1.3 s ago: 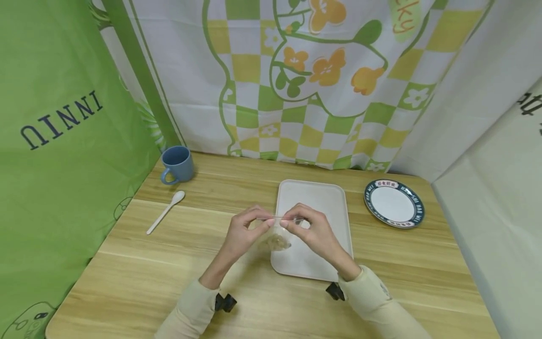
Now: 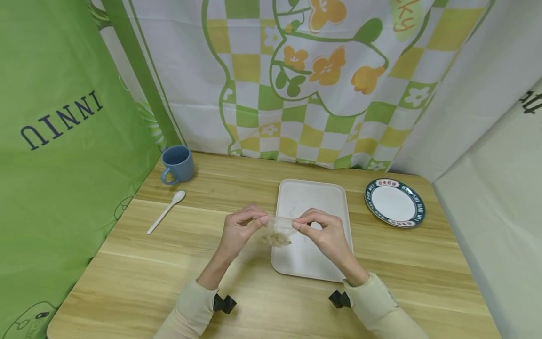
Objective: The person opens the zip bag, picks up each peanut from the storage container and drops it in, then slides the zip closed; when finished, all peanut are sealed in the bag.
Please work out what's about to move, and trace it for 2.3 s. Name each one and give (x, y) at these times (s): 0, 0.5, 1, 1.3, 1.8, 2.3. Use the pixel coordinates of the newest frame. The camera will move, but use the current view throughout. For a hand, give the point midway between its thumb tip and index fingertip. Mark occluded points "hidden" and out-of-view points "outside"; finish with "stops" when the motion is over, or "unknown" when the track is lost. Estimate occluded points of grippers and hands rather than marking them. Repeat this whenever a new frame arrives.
clear zip bag with peanuts: (277, 233) (274, 236) (275, 243) (279, 239) (280, 231) (254, 219)
left hand: (272, 220) (273, 221) (277, 226) (277, 225) (278, 233) (254, 220)
right hand: (298, 224) (291, 227) (288, 230) (287, 226) (297, 210) (309, 203)

